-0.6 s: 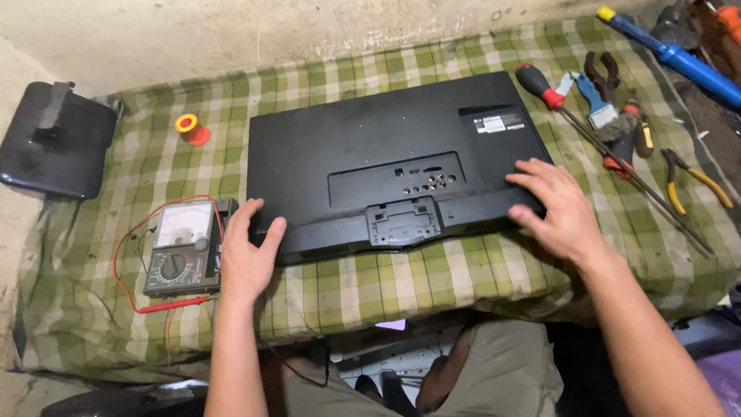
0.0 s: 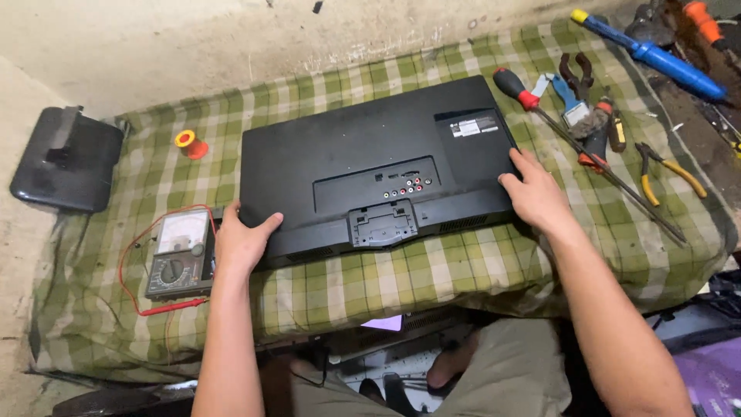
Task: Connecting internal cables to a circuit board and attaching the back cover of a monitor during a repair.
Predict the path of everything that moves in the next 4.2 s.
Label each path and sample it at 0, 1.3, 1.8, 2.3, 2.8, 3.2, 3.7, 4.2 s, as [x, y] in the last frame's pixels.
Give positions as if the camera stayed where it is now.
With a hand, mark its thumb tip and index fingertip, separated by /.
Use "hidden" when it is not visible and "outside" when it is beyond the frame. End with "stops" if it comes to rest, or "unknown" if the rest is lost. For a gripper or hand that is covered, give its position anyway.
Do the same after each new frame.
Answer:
black monitor: [377, 171] [376, 169] [363, 162] [367, 171] [369, 168] [360, 126] [362, 139] [370, 148]
analog multimeter with red lead: [182, 254] [182, 254] [182, 254] [182, 254] [182, 254] [182, 254] [182, 254] [169, 272]
left hand: [281, 216]/[237, 204] [294, 193]/[239, 191] [292, 191]/[240, 189] [295, 189]/[243, 189] [325, 136]/[287, 118] [310, 95]/[276, 78] [292, 121]/[260, 108] [249, 207]/[225, 203]
right hand: [501, 176]/[512, 153] [429, 171]/[438, 141] [435, 177]/[426, 158] [480, 172]/[493, 150] [403, 118]/[417, 94] [376, 84]/[401, 51] [370, 95]/[386, 77] [538, 173]/[543, 190]

